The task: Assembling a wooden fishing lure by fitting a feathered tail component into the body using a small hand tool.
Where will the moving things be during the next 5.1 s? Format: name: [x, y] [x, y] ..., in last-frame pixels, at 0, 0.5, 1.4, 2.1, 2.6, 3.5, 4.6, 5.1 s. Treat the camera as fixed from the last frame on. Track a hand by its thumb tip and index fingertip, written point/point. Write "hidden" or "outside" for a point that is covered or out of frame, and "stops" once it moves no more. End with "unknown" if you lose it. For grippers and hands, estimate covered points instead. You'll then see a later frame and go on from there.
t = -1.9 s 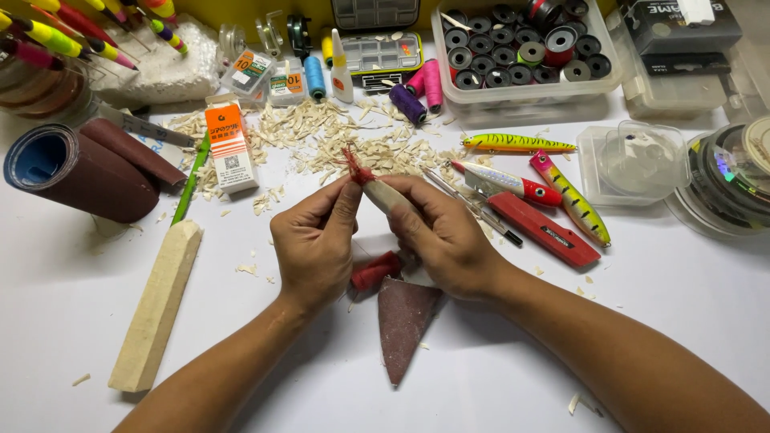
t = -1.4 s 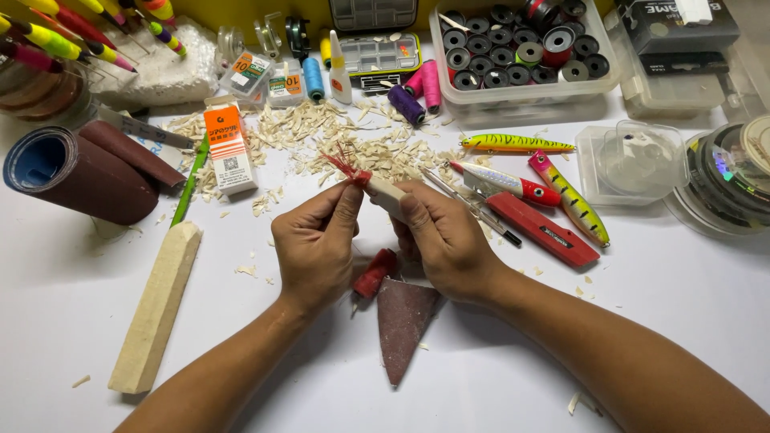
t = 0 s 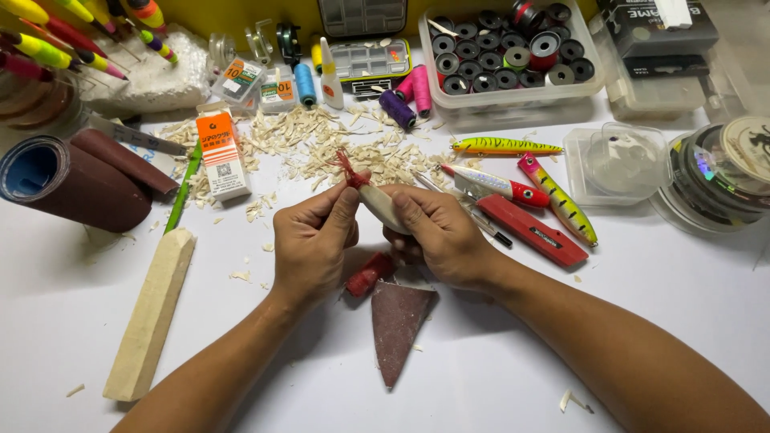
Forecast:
left hand: [354, 189]/[364, 172] [353, 187]/[361, 170] [349, 184]/[366, 188] [346, 182]/[361, 184] [346, 179]/[363, 184] [345, 182]/[359, 180] [351, 192]/[373, 196] [353, 194]/[374, 199]
right hand: [396, 190]/[358, 198] [380, 209]/[382, 183] [379, 212]/[380, 164] [387, 202]/[389, 182] [379, 218]/[390, 190] [408, 182]/[381, 192] [402, 184]/[377, 183] [383, 196]/[372, 192]

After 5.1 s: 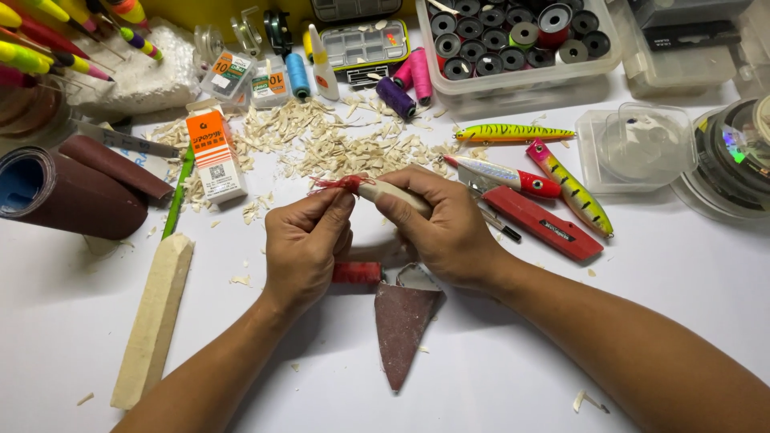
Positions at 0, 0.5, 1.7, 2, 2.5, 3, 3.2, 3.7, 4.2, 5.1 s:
left hand: [348, 195]/[370, 199] [352, 195]/[368, 181] [356, 193]/[366, 185] [349, 193]/[366, 191] [348, 199]/[351, 162] [345, 194]/[356, 173] [347, 193]/[360, 193] [346, 192]/[357, 192] [348, 195]/[361, 171] [346, 194]/[357, 174]
right hand: [379, 197]/[368, 192] [392, 191]/[364, 220] [387, 192]/[384, 167] [402, 175]/[382, 176] [401, 172]/[379, 204] [371, 222]/[370, 188] [382, 195]/[375, 173] [387, 193]/[382, 166] [389, 196]/[363, 198] [376, 208]/[373, 191]

